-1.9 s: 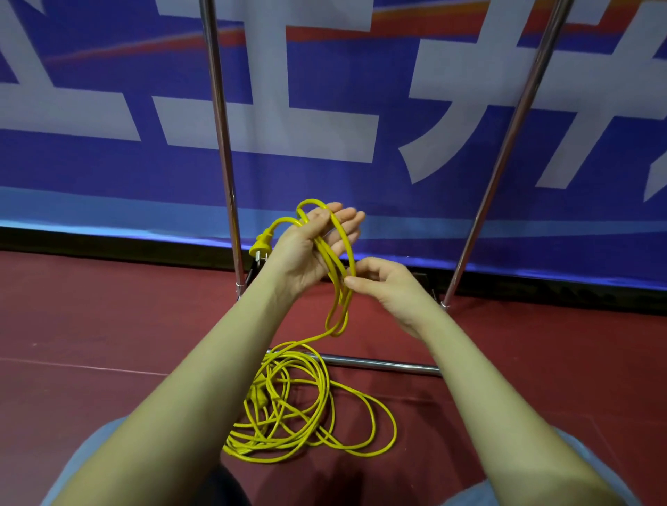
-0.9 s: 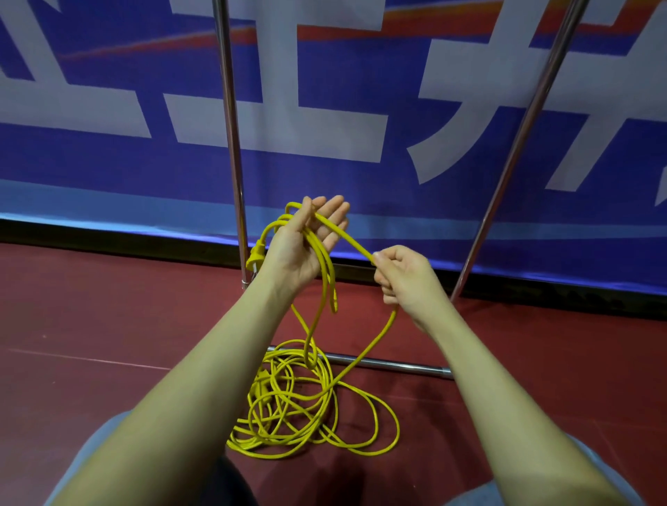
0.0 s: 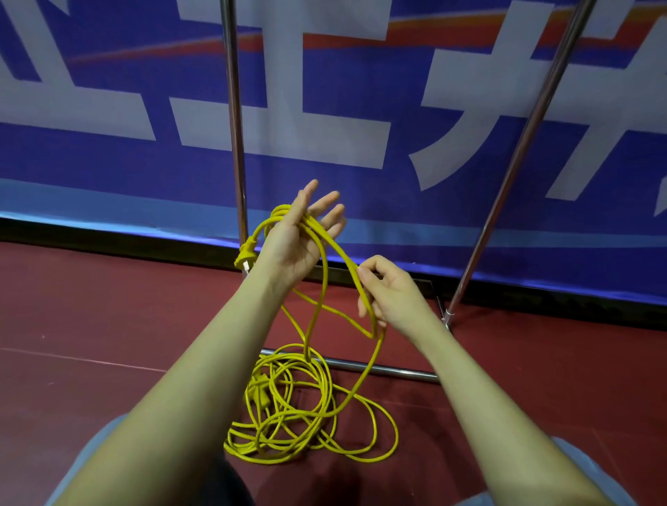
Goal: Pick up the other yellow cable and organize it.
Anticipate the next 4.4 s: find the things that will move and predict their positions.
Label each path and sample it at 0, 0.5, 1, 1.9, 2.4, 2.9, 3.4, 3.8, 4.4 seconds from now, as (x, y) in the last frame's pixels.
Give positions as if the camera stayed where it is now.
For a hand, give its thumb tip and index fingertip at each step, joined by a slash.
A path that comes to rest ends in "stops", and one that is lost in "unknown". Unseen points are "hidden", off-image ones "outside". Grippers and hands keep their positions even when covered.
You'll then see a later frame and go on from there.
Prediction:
yellow extension cable: (324, 273) (339, 276) (336, 276) (327, 275) (323, 274) (344, 291) (353, 296) (331, 290) (348, 298)
left hand: (306, 191)/(323, 183) (333, 214)/(345, 209) (315, 201)/(330, 200) (308, 200)/(326, 204) (297, 193)/(312, 198) (374, 260)/(385, 288) (383, 260)/(388, 266) (347, 232)/(361, 240) (379, 271)/(388, 268)
right hand: (359, 268)/(360, 281) (360, 254)/(359, 271) (345, 291)/(340, 288) (351, 279)/(347, 292) (366, 303)/(366, 319) (446, 221)/(415, 233) (416, 248)/(395, 262) (376, 271)/(371, 272) (427, 234)/(411, 240)

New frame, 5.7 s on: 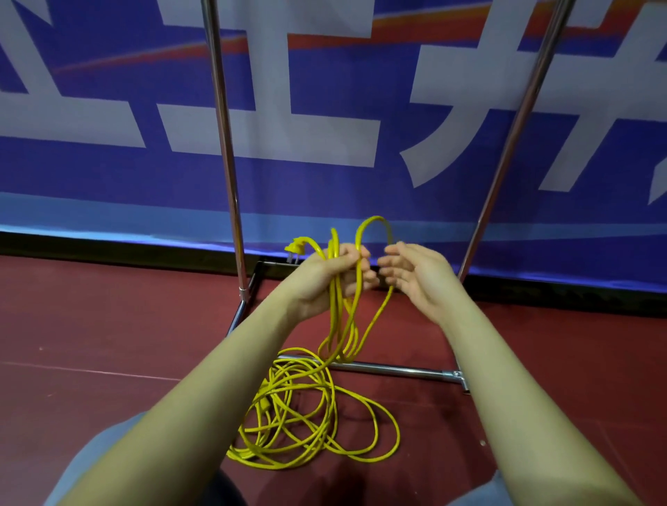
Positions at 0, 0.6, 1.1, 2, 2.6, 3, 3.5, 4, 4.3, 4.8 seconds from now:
yellow extension cable: (337, 297) (314, 286) (322, 284) (297, 293) (343, 325) (344, 286) (315, 303) (358, 320) (346, 291) (314, 303)
left hand: (362, 253)/(369, 255) (301, 202)/(317, 197) (304, 200)/(329, 196) (283, 199)/(297, 215) (379, 306)/(389, 304) (340, 228)/(344, 227) (344, 267)/(358, 271) (390, 294)/(401, 288) (350, 232)/(349, 221) (338, 263)/(355, 263)
right hand: (393, 244)/(383, 250) (348, 259)/(336, 272) (348, 268)/(331, 265) (375, 291)/(375, 285) (429, 213)/(396, 225) (367, 278)/(355, 292) (396, 235)/(389, 234) (424, 233)/(414, 235) (370, 277)/(361, 284) (390, 226)/(375, 229)

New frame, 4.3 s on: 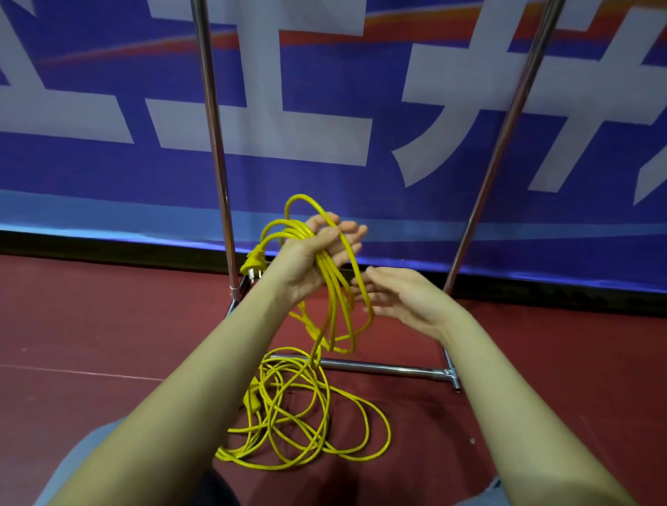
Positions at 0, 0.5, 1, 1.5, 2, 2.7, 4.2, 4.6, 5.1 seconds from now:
yellow extension cable: (337, 290) (304, 301) (331, 304) (310, 290) (317, 287) (293, 289) (311, 292) (331, 322) (332, 291)
left hand: (341, 230)/(339, 219) (328, 262)/(345, 261) (366, 269)/(369, 266) (305, 211)/(319, 205) (299, 201)/(318, 195) (259, 184)/(263, 213) (320, 233)/(335, 229) (368, 297)/(384, 301) (328, 220)/(333, 216)
right hand: (360, 275)/(352, 282) (380, 225)/(366, 228) (389, 235)/(379, 235) (354, 251)/(356, 252) (339, 277)/(335, 294) (358, 299)/(365, 315) (385, 240)/(371, 235) (406, 225)/(392, 222) (352, 292)/(348, 302)

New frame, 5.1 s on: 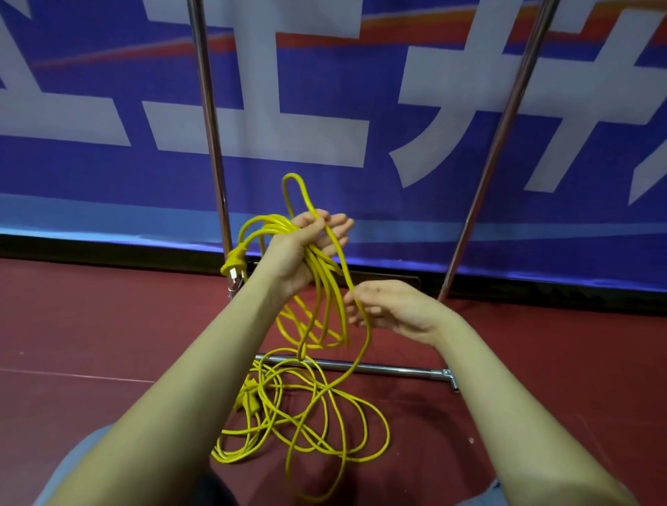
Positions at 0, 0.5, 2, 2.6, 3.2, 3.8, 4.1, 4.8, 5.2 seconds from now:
yellow extension cable: (329, 292) (304, 307) (323, 289) (334, 292) (327, 296) (335, 290) (327, 288) (312, 286) (296, 295)
left hand: (325, 221)/(330, 217) (332, 273)/(347, 279) (314, 215)/(326, 206) (320, 203)/(327, 207) (310, 209)/(331, 215) (303, 201)/(333, 207) (293, 195)/(328, 206) (276, 189)/(281, 218) (300, 204)/(286, 243)
right hand: (349, 293)/(346, 303) (377, 241)/(365, 233) (350, 263)/(350, 269) (348, 250)/(342, 264) (343, 248)/(338, 258) (334, 256)/(330, 265) (338, 246)/(326, 248) (352, 274)/(345, 293) (373, 268)/(379, 276)

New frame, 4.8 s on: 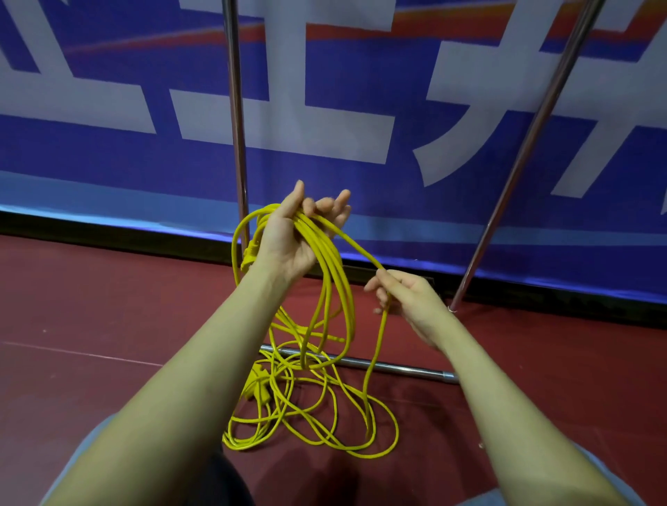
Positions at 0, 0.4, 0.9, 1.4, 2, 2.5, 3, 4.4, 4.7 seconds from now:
yellow extension cable: (336, 282) (318, 289) (347, 321) (354, 290) (320, 291) (356, 306) (347, 288) stops
left hand: (304, 182)/(310, 212) (328, 199)/(313, 237) (384, 297)/(395, 298) (367, 235)/(377, 234) (354, 258)/(368, 260) (393, 281)/(407, 276) (353, 225)/(363, 215) (343, 212)/(363, 210) (337, 211)/(353, 205)
right hand: (375, 272)/(367, 290) (395, 266)/(401, 275) (450, 212)/(406, 226) (399, 259)/(380, 273) (410, 235)/(401, 237) (439, 225)/(430, 228) (381, 263)/(376, 262) (386, 255)/(384, 261) (373, 278)/(376, 283)

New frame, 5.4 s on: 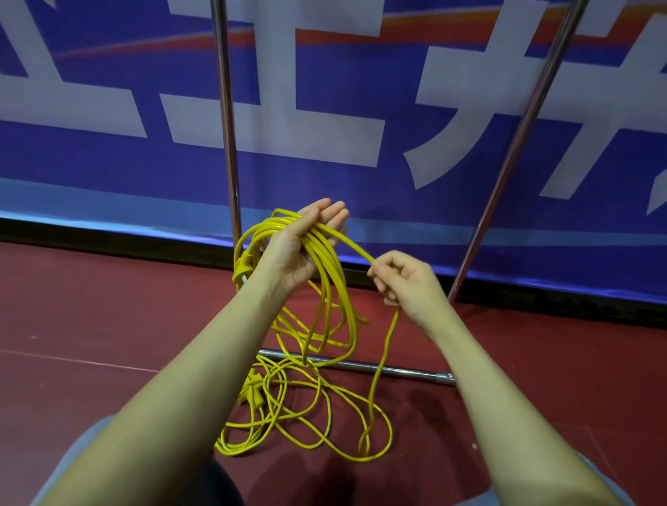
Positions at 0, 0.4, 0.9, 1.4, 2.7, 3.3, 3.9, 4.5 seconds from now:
yellow extension cable: (336, 284) (338, 285) (333, 282) (307, 289) (331, 292) (334, 318) (334, 299) (337, 317)
left hand: (319, 207)/(333, 201) (327, 206)/(340, 191) (324, 201)/(342, 196) (307, 196)/(320, 214) (338, 227)/(349, 227) (375, 295)/(389, 288) (335, 220)/(342, 214) (375, 292)/(391, 289)
right hand: (372, 264)/(370, 277) (357, 266)/(356, 285) (347, 273)/(348, 286) (383, 282)/(390, 278) (363, 281)/(355, 283) (417, 222)/(407, 219) (361, 280)/(357, 284) (412, 224)/(400, 225)

